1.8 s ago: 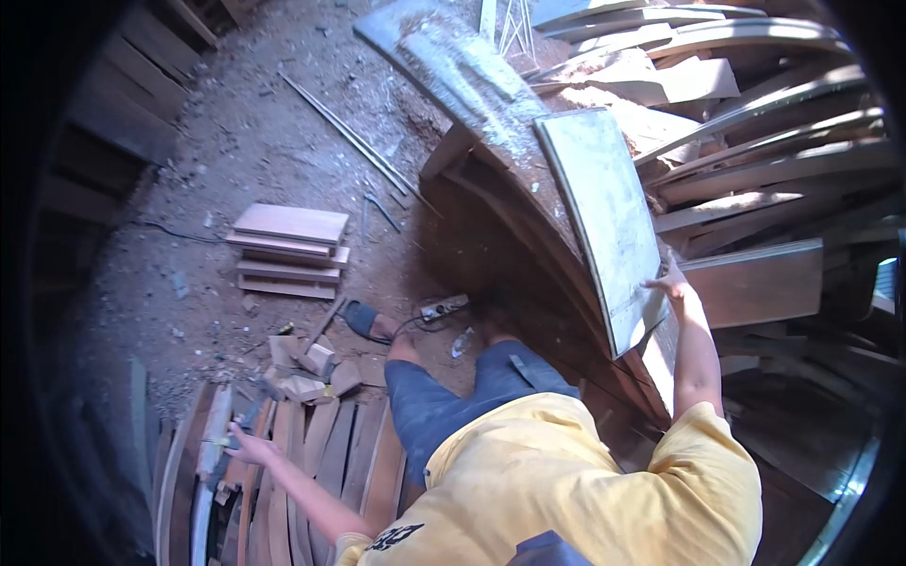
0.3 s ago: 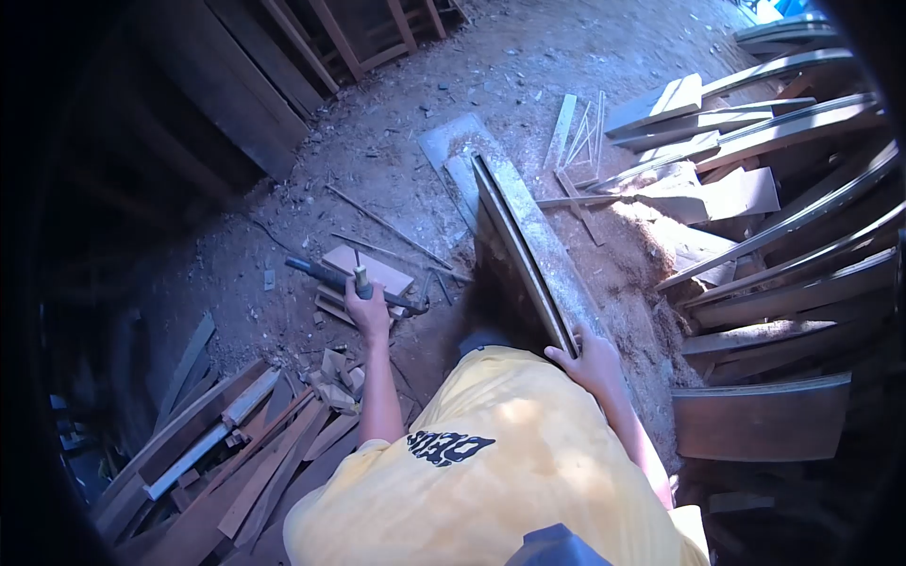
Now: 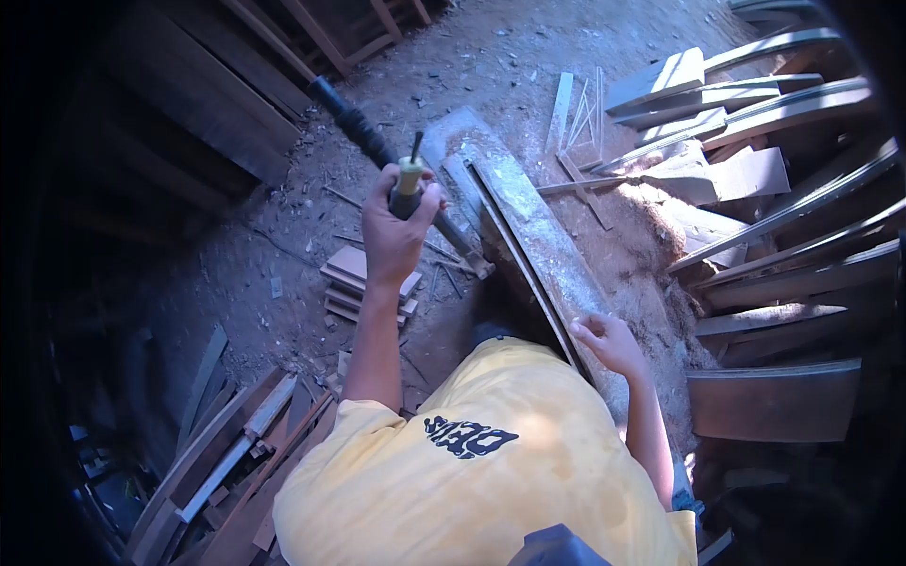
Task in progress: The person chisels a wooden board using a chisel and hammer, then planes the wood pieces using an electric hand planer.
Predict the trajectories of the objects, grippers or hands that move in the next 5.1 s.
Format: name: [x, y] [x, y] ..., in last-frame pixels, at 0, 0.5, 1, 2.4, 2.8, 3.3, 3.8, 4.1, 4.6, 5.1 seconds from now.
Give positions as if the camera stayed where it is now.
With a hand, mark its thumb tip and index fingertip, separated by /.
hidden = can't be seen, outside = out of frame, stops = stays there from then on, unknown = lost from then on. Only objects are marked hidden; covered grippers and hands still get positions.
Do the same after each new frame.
chisel with black and yellow handle: [408, 181] [643, 276] [665, 421] [476, 203] [475, 206] [473, 206] [477, 213] [474, 209] [466, 206] [418, 168]
claw hammer with dark handle: [396, 170] [641, 257] [697, 404] [585, 288] [592, 280] [575, 266] [552, 263] [546, 264] [535, 248] [563, 254]
left hand: [430, 182]/[425, 178] [642, 297]/[644, 281] [654, 420]/[673, 414] [494, 212]/[478, 197] [505, 229]/[476, 193] [474, 227]/[468, 190] [467, 221]/[474, 198] [461, 216]/[471, 196] [450, 206]/[455, 187] [442, 176]/[427, 161]
right hand: [571, 327]/[581, 330] [687, 294]/[642, 292] [659, 426]/[684, 392] [581, 319]/[587, 277] [582, 306]/[594, 270] [573, 295]/[582, 283] [550, 272]/[580, 268] [542, 273]/[572, 265] [535, 266]/[566, 247] [564, 266]/[585, 282]

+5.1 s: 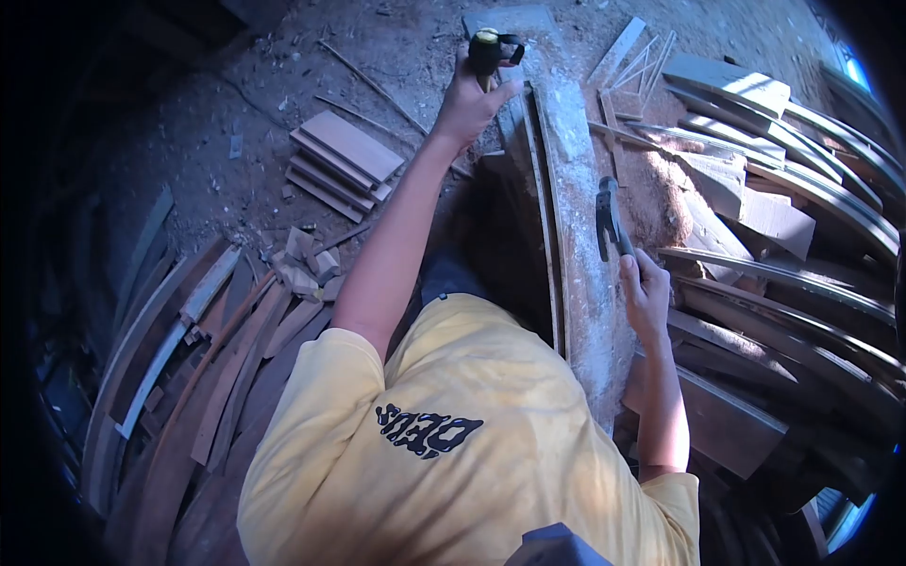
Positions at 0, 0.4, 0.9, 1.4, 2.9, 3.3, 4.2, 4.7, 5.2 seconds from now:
curved grooved wooden board: [541, 205] [541, 205] [541, 205] [541, 205] [561, 214] [563, 208] [558, 194] [565, 189] [577, 214]
chisel with black and yellow handle: [486, 59] [502, 55] [559, 179] [577, 341] [611, 364] [613, 377] [607, 366] [596, 369] [375, 218]
claw hammer with dark handle: [620, 238] [638, 263] [623, 350] [616, 391] [677, 401] [678, 417] [661, 417] [630, 397] [623, 403]
left hand: [515, 82]/[500, 55] [532, 80]/[534, 79] [594, 252]/[598, 232] [588, 394]/[598, 361] [615, 397]/[614, 361] [611, 399]/[620, 368] [609, 397]/[617, 363] [596, 393]/[603, 361] [388, 251]/[360, 222]
right hand: [621, 255]/[628, 275] [634, 273]/[623, 298] [595, 361]/[604, 351] [596, 406]/[596, 391] [673, 415]/[671, 394] [678, 418]/[672, 401] [659, 425]/[655, 406] [606, 403]/[616, 389] [604, 399]/[607, 395]

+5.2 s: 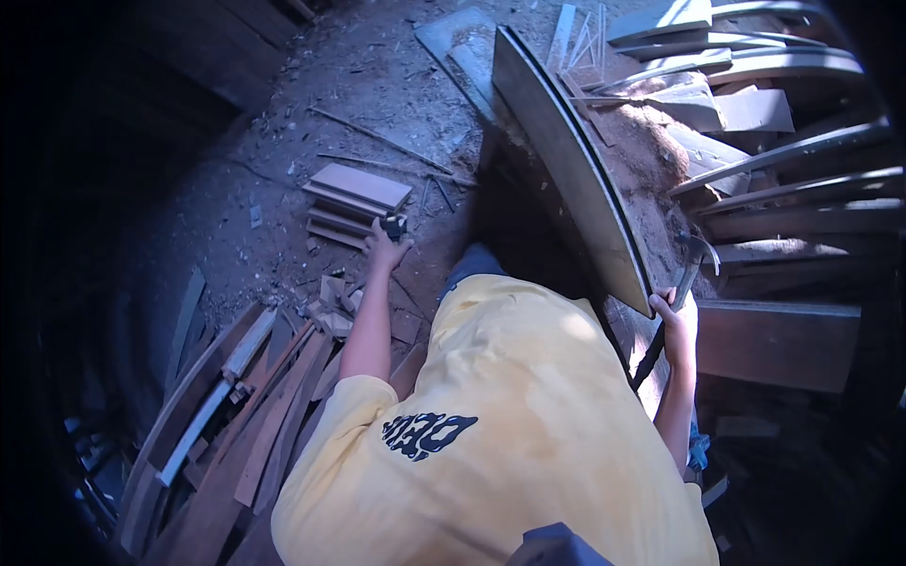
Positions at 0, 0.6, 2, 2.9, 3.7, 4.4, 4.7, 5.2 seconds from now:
curved grooved wooden board: [573, 170] [592, 190] [563, 151] [592, 178] [572, 198] [586, 193] [596, 195] [586, 193]
chisel with black and yellow handle: [392, 228] hidden hidden hidden [363, 258] stops
claw hammer with dark handle: [678, 297] [650, 374] hidden hidden hidden hidden hidden hidden
blue electric hand planer: [697, 449] [697, 449] [697, 449] [697, 449] [688, 445] [710, 389] [700, 340] [679, 314]
left hand: [407, 241]/[376, 222] [588, 198]/[604, 183] [589, 196]/[613, 190] [591, 179]/[610, 163] [624, 272]/[595, 252] [642, 289]/[608, 252] [641, 285]/[612, 256] [640, 290]/[630, 272]
right hand: [655, 298]/[658, 297] [636, 375]/[635, 383] [605, 215]/[619, 204] [637, 288]/[655, 281] [690, 467]/[702, 462] [714, 410]/[719, 401] [713, 370]/[726, 344] [702, 347]/[704, 313]

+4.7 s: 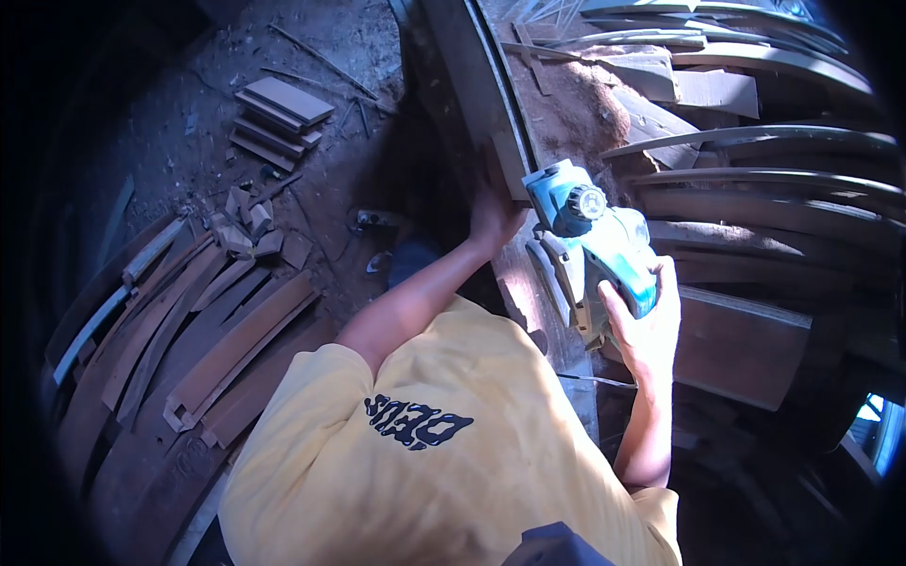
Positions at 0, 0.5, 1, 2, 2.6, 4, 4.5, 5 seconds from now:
curved grooved wooden board: [478, 78] [469, 76] [458, 48] hidden [477, 78] [478, 70] [449, 59] [452, 10]
blue electric hand planer: [587, 248] [544, 184] [494, 61] hidden [545, 215] outside [605, 158] [603, 391]
left hand: [527, 197]/[490, 149] [522, 199]/[513, 175] [533, 195]/[496, 145] unknown
right hand: [605, 290]/[628, 261] [585, 246]/[590, 198] [552, 97]/[549, 72] unknown

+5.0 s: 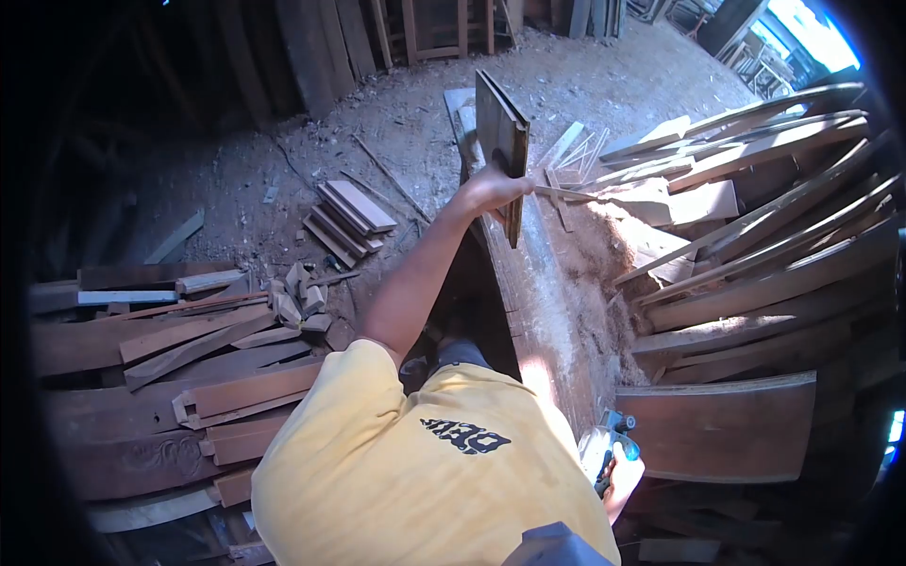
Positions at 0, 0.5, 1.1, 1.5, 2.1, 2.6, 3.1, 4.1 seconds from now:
curved grooved wooden board: [501, 146] [511, 203] [511, 260] [511, 265] [502, 265] [505, 275] [518, 257] [524, 238]
blue electric hand planer: [609, 447] [602, 435] [601, 449] [597, 462] [592, 457] [587, 437] [569, 401] [520, 288]
left hand: [535, 185]/[519, 175] [503, 291]/[527, 243] [522, 343]/[529, 312] [470, 281]/[465, 288] [459, 296]/[463, 312] [482, 304]/[467, 322] [490, 275]/[478, 299] [500, 383]/[511, 370]
right hand: [617, 443]/[615, 450] [611, 434]/[609, 440] [606, 455]/[606, 448] [599, 475]/[602, 464] [589, 474]/[595, 470] [586, 451]/[592, 447] [571, 415]/[575, 415] [527, 299]/[534, 278]

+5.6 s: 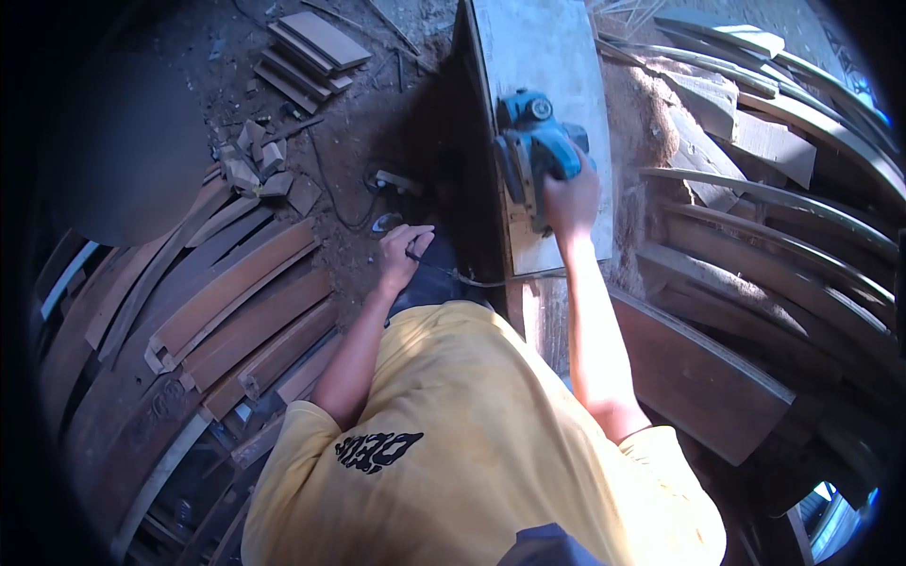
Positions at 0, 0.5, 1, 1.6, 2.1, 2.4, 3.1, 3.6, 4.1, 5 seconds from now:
blue electric hand planer: [538, 153] [543, 55] [572, 225] [588, 54] [615, 241] [601, 60] [541, 286] [532, 313] [524, 257] [506, 141]
left hand: [433, 236]/[430, 229] [402, 168]/[409, 165] [487, 238]/[493, 215] [508, 181]/[515, 169] [503, 228]/[512, 213] [503, 220]/[511, 209] [424, 269]/[435, 249] [570, 277]/[564, 271] [478, 231]/[488, 224] [464, 278]/[468, 269]
right hand: [551, 166]/[563, 140] [555, 41]/[564, 38] [578, 251]/[595, 218] [602, 50]/[609, 44] [622, 272]/[637, 244] [621, 57]/[630, 52] [545, 317]/[560, 290] [534, 329]/[550, 306] [538, 290]/[549, 261] [526, 149]/[535, 122]

